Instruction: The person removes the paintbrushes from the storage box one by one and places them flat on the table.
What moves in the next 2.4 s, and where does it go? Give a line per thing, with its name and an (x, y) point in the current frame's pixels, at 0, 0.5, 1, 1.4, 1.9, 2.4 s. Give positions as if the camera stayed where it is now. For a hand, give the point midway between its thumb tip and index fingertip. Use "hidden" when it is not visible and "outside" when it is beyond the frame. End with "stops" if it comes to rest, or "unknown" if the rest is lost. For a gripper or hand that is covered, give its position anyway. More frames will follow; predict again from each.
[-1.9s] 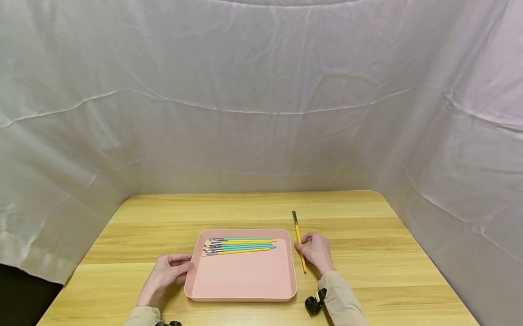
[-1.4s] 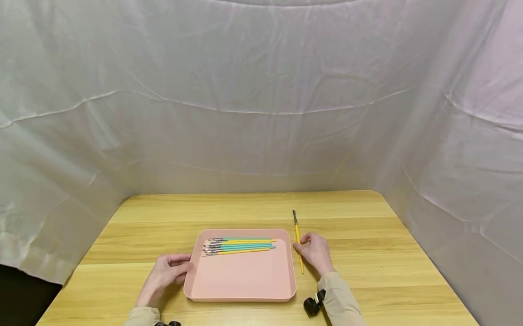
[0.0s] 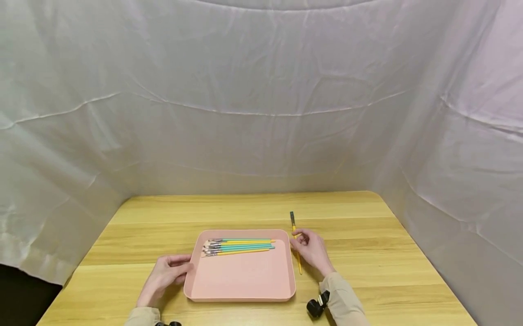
right hand: (293, 238) (279, 234) (264, 240) (255, 244) (247, 250) (245, 250)

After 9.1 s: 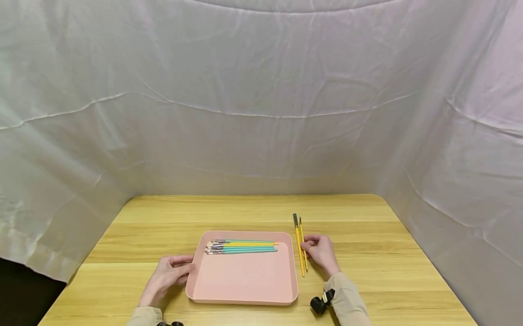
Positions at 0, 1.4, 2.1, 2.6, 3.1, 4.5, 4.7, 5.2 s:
right hand: (304, 242) (304, 244) (304, 244) (300, 234) (290, 234) (248, 244) (245, 247) (244, 249)

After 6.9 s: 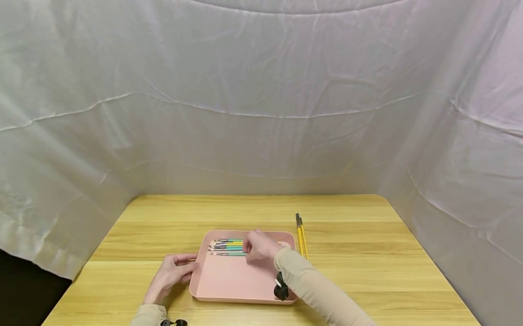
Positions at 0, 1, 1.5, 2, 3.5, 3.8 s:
teal paintbrush: (244, 254) (243, 253) (243, 248) (247, 244) (278, 231) (287, 229)
right hand: (249, 256) (248, 254) (248, 250) (250, 246) (277, 233) (286, 229)

